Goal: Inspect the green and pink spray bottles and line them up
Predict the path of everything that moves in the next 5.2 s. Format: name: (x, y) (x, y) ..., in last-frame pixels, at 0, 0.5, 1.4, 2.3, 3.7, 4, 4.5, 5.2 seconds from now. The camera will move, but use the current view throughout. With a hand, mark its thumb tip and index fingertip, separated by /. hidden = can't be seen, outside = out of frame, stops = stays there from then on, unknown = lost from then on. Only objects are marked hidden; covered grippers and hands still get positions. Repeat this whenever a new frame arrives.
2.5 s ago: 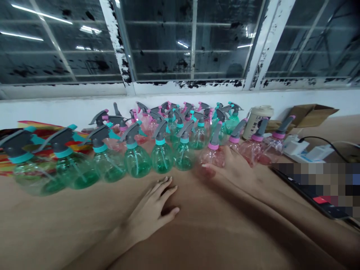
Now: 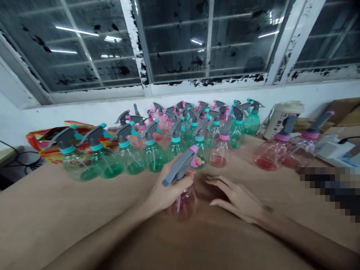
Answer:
pink spray bottle: (183, 189) (191, 168) hidden (193, 164) (189, 162) stops
left hand: (192, 176)/(198, 165) (200, 163)/(201, 165) unknown
right hand: (211, 203)/(206, 183) (220, 194)/(213, 179) (224, 193)/(215, 180) (226, 199)/(217, 180) (227, 202)/(218, 179) (228, 203)/(218, 180) (227, 202)/(217, 181) (225, 197)/(216, 181)

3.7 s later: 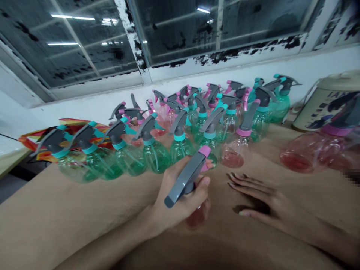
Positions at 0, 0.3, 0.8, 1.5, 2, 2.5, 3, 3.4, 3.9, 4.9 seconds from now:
pink spray bottle: (194, 197) (194, 198) (194, 197) (193, 198) (191, 198) (193, 194) (193, 194) (192, 198) (191, 195) (284, 181)
left hand: (207, 178)/(209, 170) (208, 175)/(204, 180) (206, 177)/(206, 179) (203, 178)/(207, 178) (206, 176)/(204, 182) (206, 174)/(209, 165) (208, 177)/(205, 172) (204, 175)/(205, 179) (208, 177)/(208, 168) (228, 228)/(231, 197)
right hand: (245, 211)/(232, 183) (245, 212)/(232, 184) (244, 211)/(232, 185) (242, 205)/(230, 185) (242, 206)/(231, 186) (242, 204)/(230, 184) (242, 204)/(230, 179) (236, 204)/(228, 179) (222, 221)/(215, 185) (277, 201)/(281, 170)

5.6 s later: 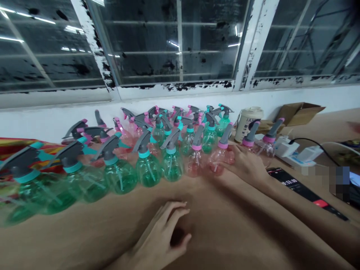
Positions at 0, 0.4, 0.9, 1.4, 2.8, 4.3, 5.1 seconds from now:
pink spray bottle: (246, 148) (246, 148) (245, 152) (231, 197) (141, 216) (143, 212) (140, 211)
left hand: (181, 234)/(190, 213) (180, 231)/(190, 209) (178, 226)/(185, 208) (196, 222)/(194, 195) (155, 190)/(156, 188) (152, 197)/(156, 189) (151, 190)/(151, 192)
right hand: (220, 159)/(225, 147) (246, 154)/(251, 147) (244, 152)/(250, 147) (230, 202)/(237, 188) (194, 219)/(186, 198) (179, 229)/(173, 202) (180, 224)/(172, 202)

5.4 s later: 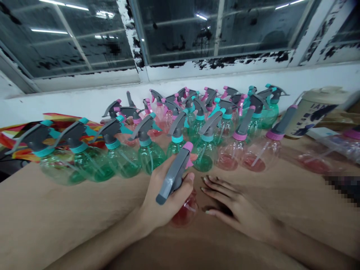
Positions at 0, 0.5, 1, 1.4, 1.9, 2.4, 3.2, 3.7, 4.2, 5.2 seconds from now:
pink spray bottle: (181, 195) (182, 193) (179, 197) (179, 196) (180, 194) (180, 194) (181, 195) (181, 196) (182, 196) (191, 201)
right hand: (212, 213)/(202, 189) (214, 203)/(206, 188) (216, 199)/(208, 187) (217, 200)/(209, 187) (226, 210)/(215, 189) (235, 208)/(224, 189) (227, 204)/(216, 186) (228, 204)/(217, 186) (228, 204)/(217, 186) (176, 235)/(189, 185)

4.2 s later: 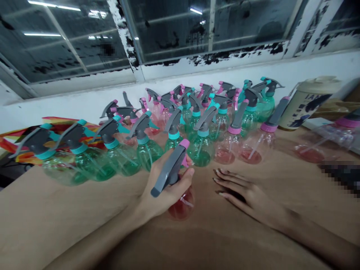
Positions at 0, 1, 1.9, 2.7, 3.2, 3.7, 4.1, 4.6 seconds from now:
pink spray bottle: (178, 189) (188, 194) (309, 146) (292, 133) stops
pink spray bottle: (328, 137) (328, 137) (328, 137) (328, 137) (331, 130) outside (232, 190) (138, 218)
left hand: (192, 170)/(188, 166) (201, 176)/(200, 158) (222, 213)/(229, 190) (219, 214)/(225, 190) (217, 210)/(224, 188) (218, 200)/(223, 182) (205, 208)/(200, 166) (148, 206)/(140, 169)
right hand: (225, 196)/(215, 180) (175, 225)/(187, 180) (311, 160)/(315, 142) (343, 138)/(346, 136) (325, 125)/(327, 126) outside (222, 206)/(230, 178) (124, 245)/(140, 206)

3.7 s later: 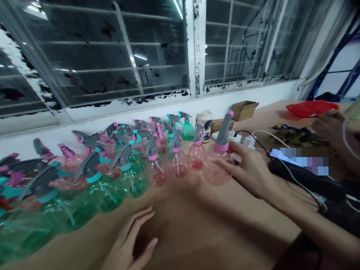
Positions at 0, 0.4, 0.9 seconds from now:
pink spray bottle: (219, 158) (129, 227) outside
left hand: (149, 235)/(151, 213) (104, 258)/(104, 214) outside/(29, 247)
right hand: (214, 160)/(219, 150) (111, 249)/(134, 213) outside

